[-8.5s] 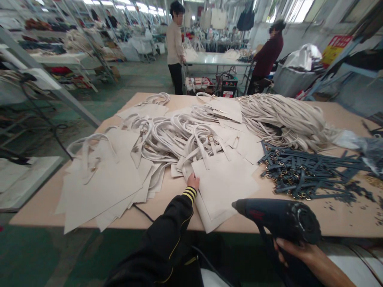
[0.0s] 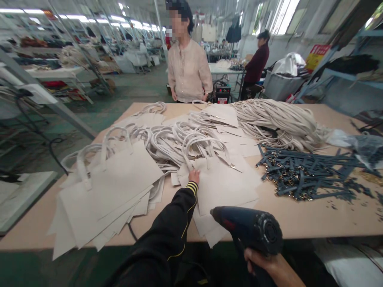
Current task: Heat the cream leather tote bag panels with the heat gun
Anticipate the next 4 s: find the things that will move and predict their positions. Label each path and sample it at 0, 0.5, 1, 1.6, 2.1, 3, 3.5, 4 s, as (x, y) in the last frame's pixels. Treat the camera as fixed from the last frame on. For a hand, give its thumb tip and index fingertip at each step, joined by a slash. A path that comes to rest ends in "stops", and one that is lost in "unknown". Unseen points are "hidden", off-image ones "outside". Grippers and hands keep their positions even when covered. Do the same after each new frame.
dark blue heat gun: (250, 229) (247, 207) (243, 189) (251, 155) (248, 224) (299, 202) (209, 184) (281, 187)
cream tote bag panel with buckle strap: (224, 185) (169, 192) (78, 205) stops
cream tote bag panel: hidden (204, 187) (204, 187) (221, 193) (227, 186) (145, 150) (117, 168) (117, 168)
cream tote bag panel: hidden hidden hidden hidden hidden (221, 189) (221, 189) (232, 192)

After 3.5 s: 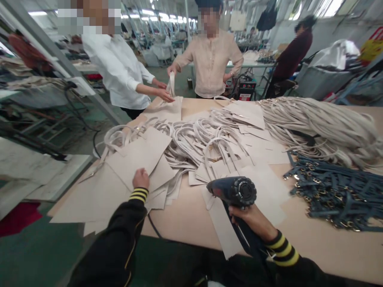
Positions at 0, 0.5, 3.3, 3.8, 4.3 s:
dark blue heat gun: (233, 192) (328, 212) hidden (357, 250) (303, 233)
cream tote bag panel: (251, 199) (263, 207) hidden (253, 194) (258, 186)
left hand: (157, 174)/(157, 173) (213, 193)/(214, 195) (195, 131)/(194, 130) (214, 177)/(213, 179) (213, 177)/(211, 180)
right hand: (232, 209)/(232, 213) (312, 224)/(314, 229) unknown

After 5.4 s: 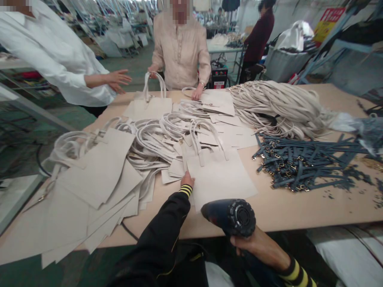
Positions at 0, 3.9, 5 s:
dark blue heat gun: (230, 217) (197, 163) hidden
cream tote bag panel: (220, 175) (96, 190) (96, 190)
left hand: (193, 178)/(191, 176) (183, 184)/(183, 182) unknown
right hand: (232, 241)/(235, 246) (195, 177)/(197, 180) unknown

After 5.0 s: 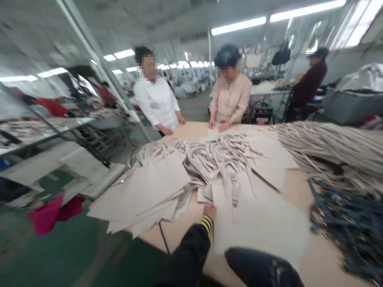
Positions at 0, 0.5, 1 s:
cream tote bag panel: hidden (230, 187) (152, 185)

